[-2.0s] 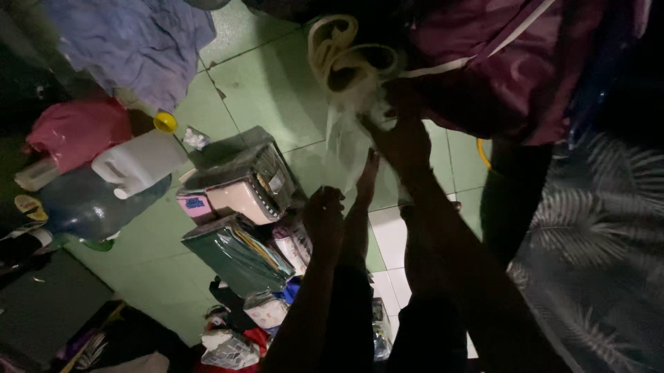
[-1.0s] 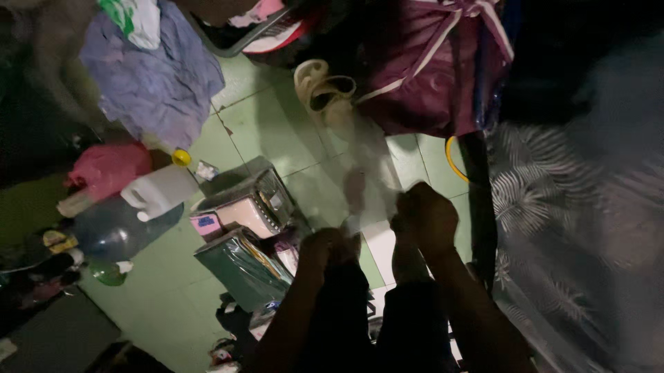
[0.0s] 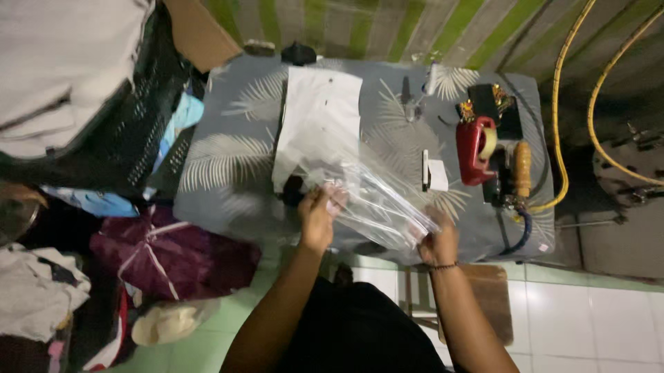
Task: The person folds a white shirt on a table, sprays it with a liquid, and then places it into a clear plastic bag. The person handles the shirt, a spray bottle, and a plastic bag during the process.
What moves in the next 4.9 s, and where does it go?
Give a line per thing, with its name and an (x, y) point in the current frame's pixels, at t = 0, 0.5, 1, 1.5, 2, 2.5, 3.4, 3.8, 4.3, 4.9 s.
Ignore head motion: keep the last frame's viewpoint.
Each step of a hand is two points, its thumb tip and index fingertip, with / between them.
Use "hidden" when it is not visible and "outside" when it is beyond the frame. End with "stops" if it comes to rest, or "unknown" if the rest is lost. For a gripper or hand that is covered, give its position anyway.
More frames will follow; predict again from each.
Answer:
clear plastic bag: (363, 192) (392, 140) (358, 114) (365, 119) (378, 108) (346, 100) (369, 62) (377, 5) (357, 23) (364, 69)
left hand: (329, 189)/(332, 183) (363, 133)/(373, 134) (337, 141)/(334, 151) (365, 139)/(352, 146) (328, 130)/(311, 135) (333, 113)/(333, 106) (296, 57)/(287, 59) (280, 33)/(268, 42) (300, 73)/(293, 69) (323, 94)/(312, 87)
right hand: (428, 208)/(425, 207) (414, 186)/(453, 162) (385, 151)/(399, 127) (385, 126)/(385, 128) (460, 114)/(455, 116) (357, 115)/(389, 96) (407, 127)/(407, 115) (450, 34)/(480, 14) (404, 73)/(407, 81) (387, 104)/(398, 101)

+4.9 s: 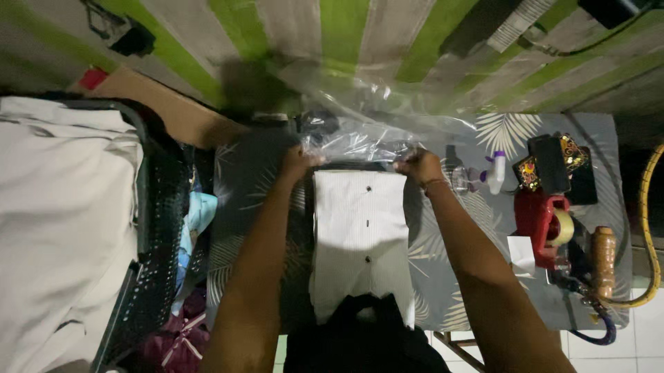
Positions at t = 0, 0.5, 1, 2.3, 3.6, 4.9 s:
clear plastic bag: (365, 122) (380, 120) (373, 123) (364, 123) (358, 127) (372, 127)
left hand: (320, 157)/(304, 147) (320, 162)/(312, 153) (310, 177)/(305, 171) (313, 172)/(315, 167) (316, 194)/(313, 191) (372, 184)/(376, 176)
right hand: (398, 165)/(410, 157) (396, 167)/(404, 151) (407, 175)/(411, 167) (405, 183)/(408, 174) (325, 215)/(332, 183) (372, 211)/(387, 188)

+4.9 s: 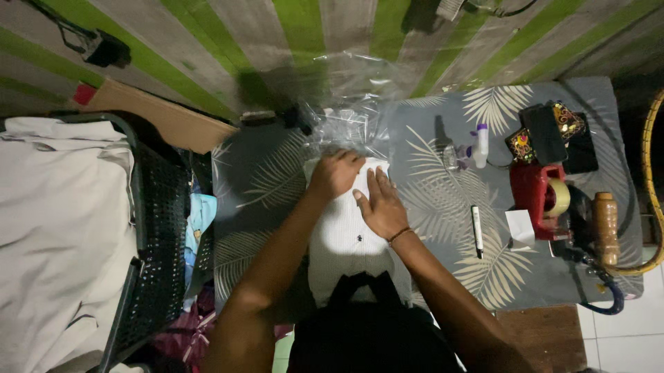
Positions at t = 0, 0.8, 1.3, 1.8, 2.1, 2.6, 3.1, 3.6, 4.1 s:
clear plastic bag: (351, 112) (348, 113) (349, 113) (348, 117) (351, 119) (349, 120) (348, 124) (346, 136) (345, 138)
left hand: (356, 168)/(360, 160) (362, 186)/(362, 180) (317, 189)/(320, 177) (304, 187)/(304, 179) (303, 181)/(300, 175) (300, 181)/(303, 184) (303, 198)/(303, 192) (306, 206)/(300, 206) (305, 227)/(302, 226)
right hand: (358, 194)/(372, 171) (381, 190)/(385, 175) (393, 187)/(397, 178) (397, 186)/(401, 183) (398, 181)/(401, 180) (395, 182)/(399, 178) (399, 189)/(401, 186) (401, 205)/(403, 197) (404, 219)/(406, 216)

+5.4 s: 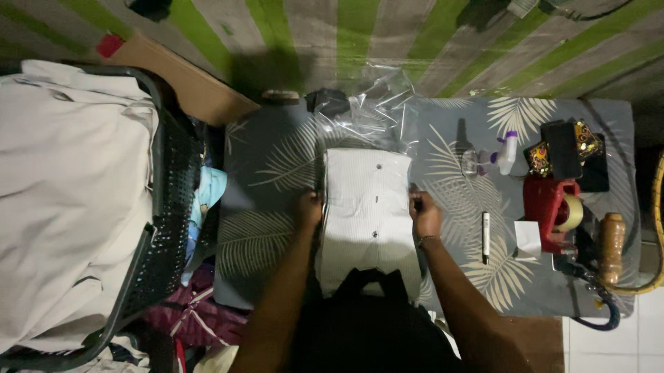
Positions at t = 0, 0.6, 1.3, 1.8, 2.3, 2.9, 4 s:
clear plastic bag: (371, 130) (370, 131) (372, 133) (369, 131) (362, 139) (360, 147) (364, 163)
left hand: (323, 190)/(317, 193) (325, 190)/(321, 193) (332, 187)/(340, 191) (328, 195)/(331, 201) (320, 208)/(324, 214) (322, 218)/(322, 225) (319, 239)/(318, 237)
right hand: (413, 202)/(413, 197) (413, 201)/(413, 194) (412, 213)/(406, 209) (407, 213)/(405, 212) (406, 213)/(396, 213) (402, 225)/(397, 215) (418, 246)/(419, 239)

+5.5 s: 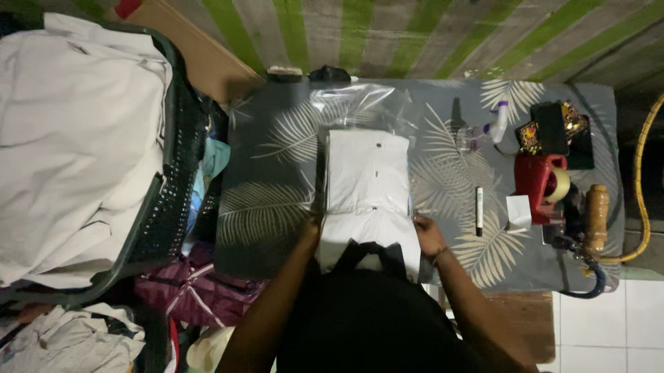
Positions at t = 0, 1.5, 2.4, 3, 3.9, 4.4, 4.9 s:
left hand: (325, 204)/(329, 207) (318, 212)/(317, 205) (321, 219)/(320, 213) (354, 214)/(351, 209) (317, 218)/(311, 216) (317, 216)/(315, 213) (314, 211)/(317, 214)
right hand: (405, 223)/(402, 218) (408, 222)/(411, 213) (411, 227)/(412, 222) (388, 211)/(390, 208) (411, 235)/(411, 217) (409, 227)/(410, 220) (412, 222)/(413, 224)

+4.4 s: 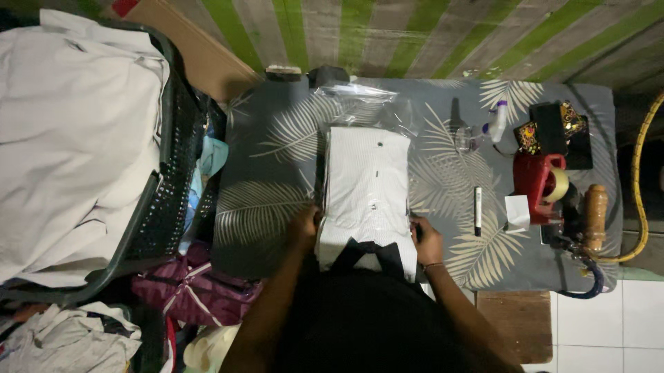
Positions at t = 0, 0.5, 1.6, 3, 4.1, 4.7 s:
clear plastic bag: (365, 153) (367, 156) (363, 168) (364, 173) (367, 185) (368, 183)
left hand: (321, 215)/(319, 212) (317, 210)/(320, 213) (319, 240)/(315, 232) (341, 252)/(341, 245) (350, 255)/(348, 249) (336, 261)/(340, 257)
right hand: (413, 228)/(414, 220) (416, 223)/(417, 225) (416, 252)/(417, 241) (390, 269)/(388, 255) (390, 282)/(384, 264) (407, 261)/(410, 255)

